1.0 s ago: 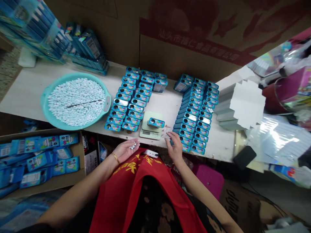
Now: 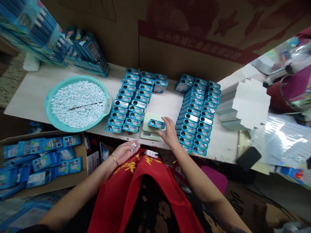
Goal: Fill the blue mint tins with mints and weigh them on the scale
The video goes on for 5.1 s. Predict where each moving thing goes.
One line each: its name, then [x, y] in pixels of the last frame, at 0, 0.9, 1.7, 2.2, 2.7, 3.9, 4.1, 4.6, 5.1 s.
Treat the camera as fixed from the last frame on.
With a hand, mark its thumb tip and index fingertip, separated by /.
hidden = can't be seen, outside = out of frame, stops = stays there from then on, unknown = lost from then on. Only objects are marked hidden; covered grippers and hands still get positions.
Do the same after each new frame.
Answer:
blue mint tin: [156, 124] [159, 88] stops
blue mint tin: [188, 80] [188, 77] [155, 118] [155, 118] [155, 118] [155, 118] [155, 118] [154, 118] [153, 118]
handful of white mints: [134, 147] [124, 145] [136, 140] [136, 145] [135, 149] [127, 148] [129, 147] [131, 149] [135, 140]
left hand: [135, 146]/[137, 141] [126, 144]/[126, 137] [138, 140]/[140, 135] [137, 150]/[141, 143] [138, 152]/[142, 144] [129, 145]/[133, 140] [130, 144]/[135, 140] [134, 141]/[136, 144] [136, 134]/[140, 136]
right hand: [158, 130]/[162, 118] [183, 84]/[182, 81] [146, 131]/[143, 127] [137, 150]/[135, 148] [139, 152]/[137, 151] [165, 118]/[162, 117] [163, 122]/[159, 120] [157, 119]/[156, 116] [154, 124]/[152, 118]

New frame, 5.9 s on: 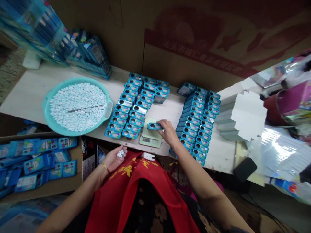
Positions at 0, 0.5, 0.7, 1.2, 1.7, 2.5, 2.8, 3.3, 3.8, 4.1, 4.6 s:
blue mint tin: [155, 126] [160, 100] stops
blue mint tin: [186, 89] [186, 89] [185, 88] [173, 120] [155, 132] stops
handful of white mints: [121, 153] [118, 153] [116, 155] [126, 153] [131, 155] [136, 155] [137, 151] [132, 152] [128, 153] [130, 153] [131, 155]
left hand: [123, 148]/[125, 149] [121, 146]/[121, 146] [120, 148]/[120, 148] [129, 147]/[131, 144] [132, 143]/[138, 144] [141, 148]/[143, 148] [138, 145]/[143, 146] [133, 147]/[138, 146] [129, 149]/[132, 147] [131, 148]/[135, 147] [136, 151]/[138, 152]
right hand: [159, 131]/[157, 122] [166, 101]/[166, 95] [185, 90]/[188, 84] [176, 122]/[176, 113] [136, 157]/[132, 149] [142, 154]/[139, 153] [154, 132]/[150, 129] [160, 129]/[157, 126] [168, 137]/[166, 134] [153, 137]/[148, 132] [137, 162]/[134, 161]

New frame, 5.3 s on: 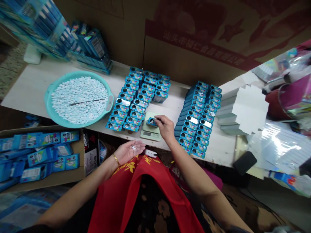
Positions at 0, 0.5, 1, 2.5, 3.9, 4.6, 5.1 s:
blue mint tin: [154, 122] [154, 122] [154, 122] [154, 122] [154, 122] [155, 122] [159, 99]
handful of white mints: [134, 148] [134, 147] [133, 147] [136, 143] [135, 151] [125, 146] [127, 149]
left hand: [136, 141]/[141, 142] [136, 141]/[141, 141] [135, 142]/[138, 141] [138, 144]/[141, 137] [140, 147]/[143, 143] [125, 139]/[127, 141] [133, 141]/[134, 138]
right hand: [156, 120]/[154, 118] [159, 133]/[156, 129] [161, 129]/[164, 118] [151, 139]/[150, 132] [156, 122]/[153, 121] [158, 127]/[157, 119] [168, 108]/[168, 101]

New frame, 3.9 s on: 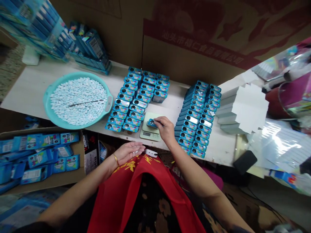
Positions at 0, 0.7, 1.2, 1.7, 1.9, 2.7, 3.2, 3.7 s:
blue mint tin: [154, 124] [154, 122] [159, 100] stops
blue mint tin: hidden hidden [177, 146] [179, 147] [180, 147] [165, 124] stops
pale green digital scale: [152, 127] [152, 127] [152, 127] [159, 126] [162, 125] stops
handful of white mints: [135, 152] [124, 147] [126, 150] hidden hidden hidden [139, 152] [142, 148]
left hand: [139, 148]/[142, 144] [125, 140]/[127, 142] [133, 142]/[134, 139] unknown
right hand: [155, 123]/[152, 122] [157, 128]/[156, 119] [167, 108]/[167, 102] [182, 152]/[179, 149] [186, 152]/[182, 150] [142, 152]/[140, 150] [142, 152]/[139, 149] [154, 143]/[151, 142]

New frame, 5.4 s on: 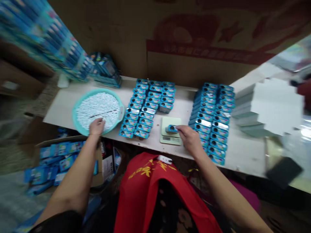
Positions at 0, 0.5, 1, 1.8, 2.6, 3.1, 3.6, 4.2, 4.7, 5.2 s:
blue mint tin: [173, 129] [173, 129] [173, 129] [173, 129] [173, 129] [175, 128] [170, 112] [165, 110] stops
blue mint tin: [196, 145] [196, 145] [196, 145] [196, 145] [196, 145] [196, 145] [196, 145] [196, 145] [197, 145] [181, 133]
handful of white mints: hidden hidden [93, 117] [149, 141] [153, 146] [150, 149] hidden hidden hidden [155, 141]
right hand: [178, 131]/[174, 129] [191, 137]/[187, 134] [177, 128]/[174, 126] [150, 147]/[148, 147] [166, 140]/[163, 137] [181, 134]/[182, 124] [174, 117]/[174, 109] [173, 135]/[175, 127] [194, 151]/[191, 145] [184, 138]/[179, 136]

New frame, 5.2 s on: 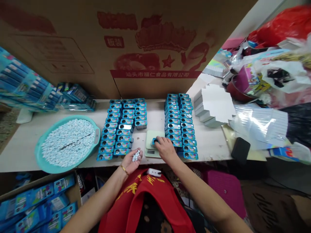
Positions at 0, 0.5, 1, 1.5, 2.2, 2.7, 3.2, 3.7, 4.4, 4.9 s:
handful of white mints: [136, 156] [134, 166] [133, 169] [139, 164] [144, 154] [140, 155] [137, 168] [136, 168] [137, 161] [135, 167]
left hand: [138, 150]/[139, 149] [138, 158]/[139, 159] [138, 163]/[138, 162] [141, 160]/[144, 158] [146, 148]/[149, 147] [141, 150]/[145, 148] [140, 164]/[145, 162] [138, 163]/[143, 159] [137, 156]/[142, 153] [138, 161]/[140, 160]
right hand: [160, 145]/[156, 144] [137, 170]/[136, 168] [136, 171]/[135, 170] [157, 156]/[154, 153] [149, 155]/[144, 151] [156, 141]/[151, 140] [148, 173]/[145, 172] [165, 147]/[164, 138] [148, 156]/[145, 151] [140, 169]/[138, 167]

